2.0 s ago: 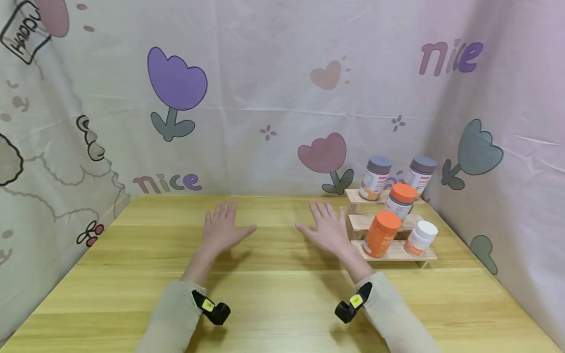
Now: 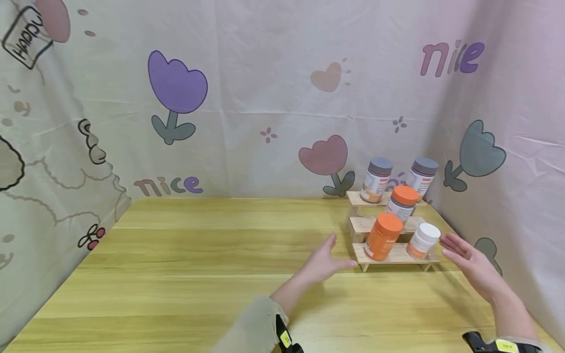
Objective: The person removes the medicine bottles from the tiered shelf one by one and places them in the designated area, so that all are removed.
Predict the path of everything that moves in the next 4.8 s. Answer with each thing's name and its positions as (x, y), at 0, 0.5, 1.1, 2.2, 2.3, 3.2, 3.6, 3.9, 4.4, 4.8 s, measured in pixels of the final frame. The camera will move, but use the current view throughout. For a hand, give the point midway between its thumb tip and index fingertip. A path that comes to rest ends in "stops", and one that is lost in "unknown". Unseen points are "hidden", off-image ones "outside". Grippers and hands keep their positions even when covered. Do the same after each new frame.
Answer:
wooden tiered shelf: (391, 229) (391, 229) (391, 230) (372, 229) (368, 230) (343, 230) (334, 230) (324, 230) (313, 230) (305, 231)
gray-capped medicine bottle: (376, 180) (376, 180) (376, 180) (357, 180) (354, 180) (327, 180) (318, 179) (309, 180) (296, 180) (289, 180)
gray-capped medicine bottle: (420, 178) (420, 178) (420, 179) (402, 180) (400, 180) (373, 180) (363, 179) (354, 179) (342, 180) (334, 180)
orange-capped bottle with white label: (401, 206) (401, 206) (400, 207) (379, 207) (376, 207) (348, 208) (338, 208) (328, 208) (315, 210) (307, 209)
solid orange bottle: (383, 236) (383, 236) (383, 237) (359, 236) (357, 237) (328, 237) (317, 238) (307, 238) (294, 238) (285, 239)
small white bottle: (423, 240) (423, 240) (423, 242) (401, 242) (398, 242) (370, 242) (361, 242) (351, 241) (338, 242) (330, 243)
left hand: (341, 249) (356, 260) (358, 259) (335, 257) (332, 257) (304, 258) (293, 259) (283, 258) (269, 259) (261, 259)
right hand: (445, 244) (436, 256) (434, 257) (417, 259) (414, 258) (390, 258) (379, 257) (370, 256) (358, 257) unknown

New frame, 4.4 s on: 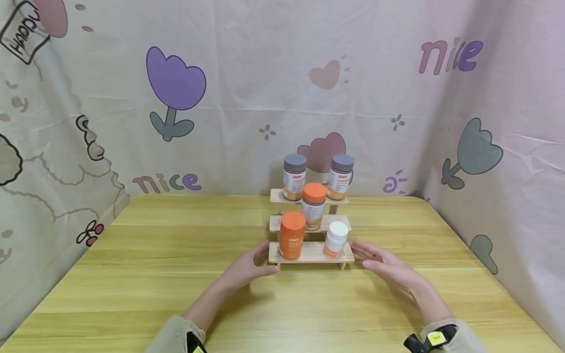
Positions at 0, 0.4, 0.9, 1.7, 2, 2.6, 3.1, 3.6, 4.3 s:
wooden tiered shelf: (311, 227) (302, 228) stops
gray-capped medicine bottle: (294, 177) (287, 177) (282, 177) (282, 177) (282, 177) (282, 177) (282, 177) (281, 177) (277, 177)
gray-capped medicine bottle: (340, 177) (332, 177) stops
orange-capped bottle with white label: (313, 207) (305, 206) stops
solid orange bottle: (292, 235) (283, 236) stops
small white bottle: (335, 239) (327, 240) stops
left hand: (267, 256) (259, 256) (254, 256) (247, 230) (245, 201) (263, 170) (272, 161) (277, 162) (273, 161)

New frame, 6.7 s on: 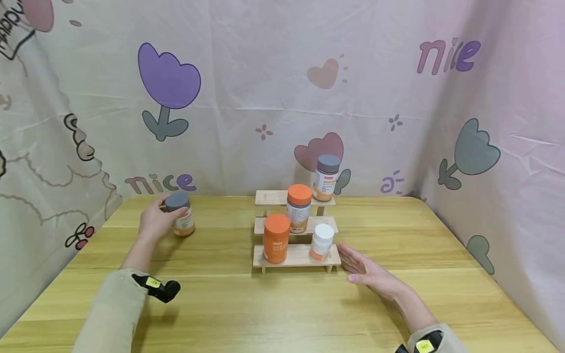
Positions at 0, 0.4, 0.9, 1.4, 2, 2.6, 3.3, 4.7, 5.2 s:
left hand: (170, 202) (170, 204) (163, 197) (168, 174) (223, 156) (281, 154) (314, 159) (324, 161) (325, 156)

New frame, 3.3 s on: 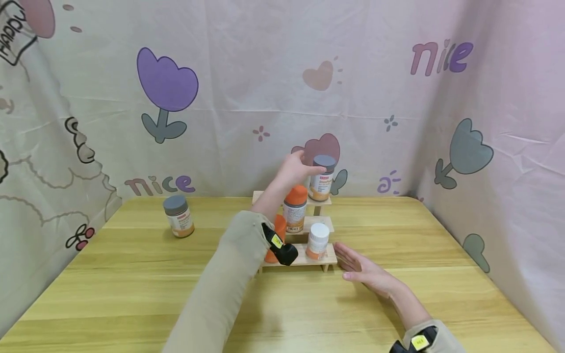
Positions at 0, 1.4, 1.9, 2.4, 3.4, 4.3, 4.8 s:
gray-capped medicine bottle: (321, 178) (322, 179) (323, 175) (319, 161) (260, 154) (220, 190) (222, 210)
left hand: (309, 159) (319, 161) (320, 157) (315, 144) (252, 135) (209, 176) (212, 198)

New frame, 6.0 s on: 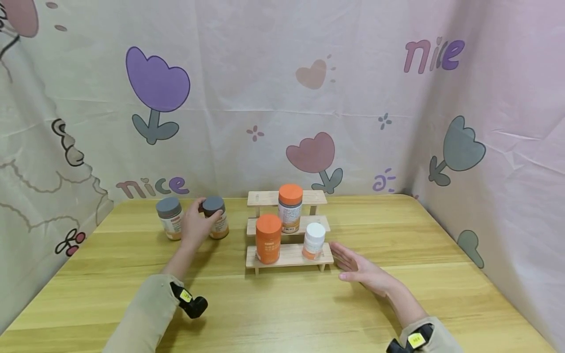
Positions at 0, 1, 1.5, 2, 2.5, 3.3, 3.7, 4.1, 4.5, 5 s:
orange-capped bottle with white label: (290, 209) (290, 209) (290, 209) (290, 209) (290, 208) (291, 208) (289, 202) (283, 192) (269, 183) (241, 182)
left hand: (205, 207) (212, 173) (252, 182) (278, 188) (286, 192) (287, 193) (285, 186) (278, 176) (262, 166) (230, 165)

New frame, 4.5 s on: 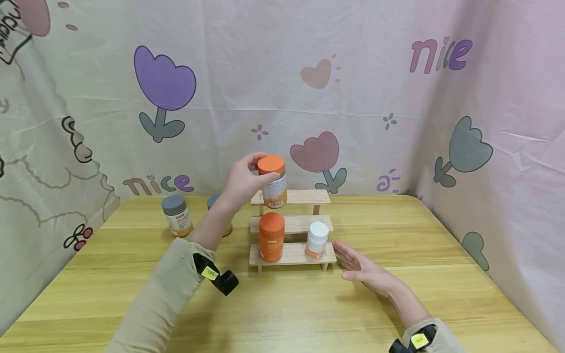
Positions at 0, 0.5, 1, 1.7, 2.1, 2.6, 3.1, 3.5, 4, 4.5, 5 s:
orange-capped bottle with white label: (273, 181) (244, 181) (212, 191) (190, 212) (185, 222) (186, 232) stops
left hand: (266, 165) (235, 163) (201, 172) (177, 194) (172, 207) (174, 217) (175, 218) (175, 217) (172, 216) (171, 204) (196, 197)

